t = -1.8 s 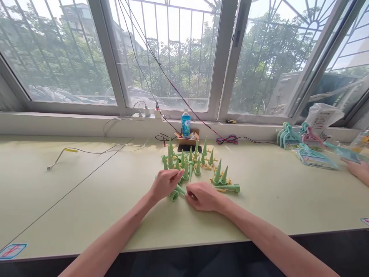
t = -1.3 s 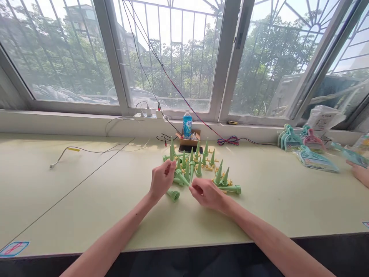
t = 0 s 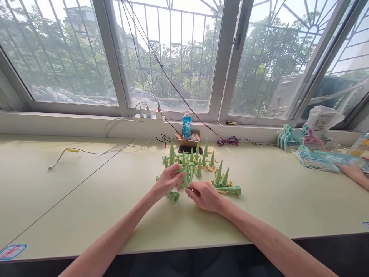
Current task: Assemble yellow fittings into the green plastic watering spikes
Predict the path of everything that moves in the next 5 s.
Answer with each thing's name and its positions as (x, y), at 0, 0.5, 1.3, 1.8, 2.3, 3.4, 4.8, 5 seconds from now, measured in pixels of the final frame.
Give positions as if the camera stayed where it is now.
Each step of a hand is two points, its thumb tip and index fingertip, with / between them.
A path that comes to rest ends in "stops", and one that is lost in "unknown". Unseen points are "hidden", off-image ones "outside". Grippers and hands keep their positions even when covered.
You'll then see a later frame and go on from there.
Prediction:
green plastic watering spike: (185, 176) (185, 178) (185, 180) (185, 181) (185, 182) stops
right hand: (189, 191)/(192, 196) (193, 183)/(196, 191) (216, 184)/(216, 189) (223, 190)/(224, 198) (214, 193)/(214, 199) (194, 176)/(193, 178) stops

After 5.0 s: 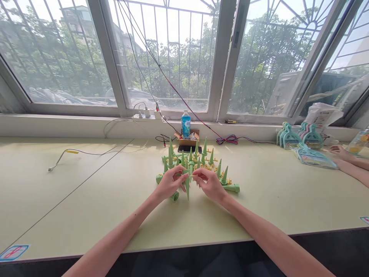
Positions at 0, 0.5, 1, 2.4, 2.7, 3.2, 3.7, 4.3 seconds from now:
green plastic watering spike: (187, 183) (187, 183) (188, 184) (188, 176) (191, 175) (191, 170) (192, 171) (190, 176)
left hand: (190, 175)/(187, 175) (191, 176)/(188, 177) (192, 177)/(189, 178) (186, 167)/(188, 187) (189, 172)/(182, 186) (192, 180)/(192, 176) (192, 177)/(191, 174) (188, 171)/(189, 187)

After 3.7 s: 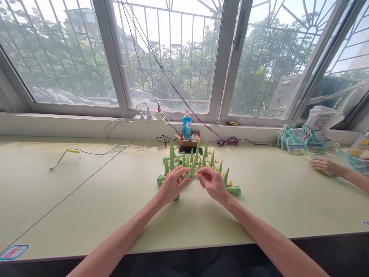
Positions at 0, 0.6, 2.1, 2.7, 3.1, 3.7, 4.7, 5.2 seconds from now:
green plastic watering spike: (193, 172) (191, 177) (193, 174) (189, 178) (189, 178) (192, 177) (193, 172) (190, 178)
left hand: (192, 178)/(192, 175) (189, 172)/(190, 188) (184, 168)/(188, 187) (185, 168)/(187, 191) (187, 169)/(187, 190) (190, 176)/(189, 184) (189, 172)/(188, 175) (188, 172)/(189, 192)

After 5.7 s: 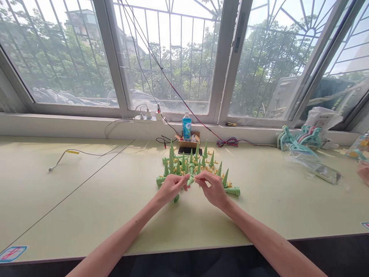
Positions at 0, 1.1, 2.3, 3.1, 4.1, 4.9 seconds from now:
green plastic watering spike: (191, 180) (193, 175) (191, 179) (191, 173) (193, 172) (192, 180)
left hand: (190, 175)/(188, 192) (188, 171)/(189, 180) (188, 174)/(182, 191) (193, 183)/(193, 179) (187, 171)/(187, 186) (191, 177)/(186, 193)

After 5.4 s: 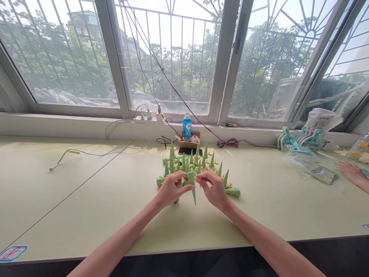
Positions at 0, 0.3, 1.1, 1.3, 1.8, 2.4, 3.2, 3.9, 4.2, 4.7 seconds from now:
green plastic watering spike: (192, 185) (191, 179) (190, 178) (190, 179) (192, 179) (192, 174) (192, 174) (192, 178) (193, 179) (193, 183)
left hand: (195, 185)/(188, 185) (194, 184)/(190, 179) (186, 169)/(192, 191) (188, 170)/(192, 191) (191, 179)/(187, 189) (194, 186)/(194, 178) (192, 182)/(193, 174) (190, 174)/(191, 191) (192, 179)/(189, 192) (195, 186)/(191, 182)

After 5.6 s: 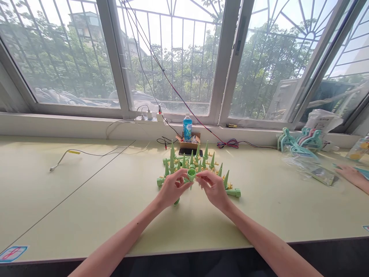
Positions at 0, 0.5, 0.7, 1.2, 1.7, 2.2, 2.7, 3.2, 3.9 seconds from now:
left hand: (192, 182)/(190, 176) (185, 169)/(190, 191) (188, 170)/(191, 194) (189, 175)/(180, 192) (193, 182)/(193, 178) (193, 185)/(192, 179) (192, 181)/(190, 176) (188, 173)/(191, 191) (193, 182)/(188, 189)

